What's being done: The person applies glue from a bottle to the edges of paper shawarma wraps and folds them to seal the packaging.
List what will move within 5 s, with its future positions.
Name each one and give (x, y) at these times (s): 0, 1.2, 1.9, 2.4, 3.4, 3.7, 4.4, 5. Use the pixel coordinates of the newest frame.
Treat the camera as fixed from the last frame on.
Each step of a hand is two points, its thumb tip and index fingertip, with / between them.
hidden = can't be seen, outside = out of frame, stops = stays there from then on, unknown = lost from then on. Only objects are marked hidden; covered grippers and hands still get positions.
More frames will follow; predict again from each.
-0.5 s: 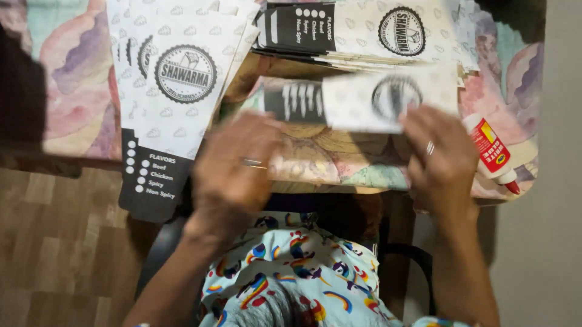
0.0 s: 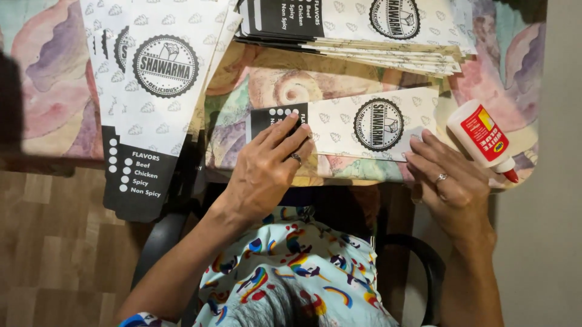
white glue bottle with red label and tip: (483, 137) (483, 137) (483, 137) (483, 137) (483, 137) (483, 137) (499, 136) (530, 169)
left hand: (304, 155)/(308, 146) (310, 157)/(313, 153) (343, 135)/(342, 127) (253, 141)/(254, 113) (348, 145)/(338, 99) (344, 151)/(323, 97) (339, 157)/(340, 144) (331, 129)/(307, 144)
right hand: (405, 164)/(408, 153) (360, 156)/(358, 142) (365, 157)/(368, 101) (368, 157)/(376, 94) (379, 154)/(403, 89) (369, 152)/(429, 90) (486, 151)/(535, 124) (512, 170)/(571, 169)

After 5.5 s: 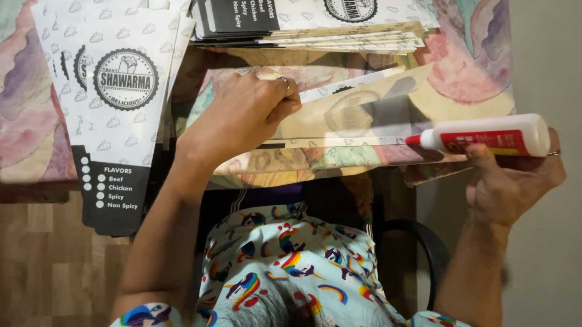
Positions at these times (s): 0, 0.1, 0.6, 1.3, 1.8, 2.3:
folded black and white paper shawarma wrapper: (323, 115) (323, 116) (324, 114) (313, 118) (313, 120) (298, 139)
white glue bottle with red label and tip: (485, 138) (466, 140) (328, 139) (335, 163) (413, 176) (459, 110)
left hand: (292, 100)/(278, 115) (290, 100)/(277, 113) (269, 96)/(280, 105) (281, 157)/(283, 148) (242, 174)/(251, 154) (292, 171)/(298, 151)
right hand: (467, 141)/(511, 137) (452, 143)/(495, 135) (322, 150)/(363, 129) (343, 170)/(351, 148) (420, 176)/(427, 145) (458, 102)/(480, 80)

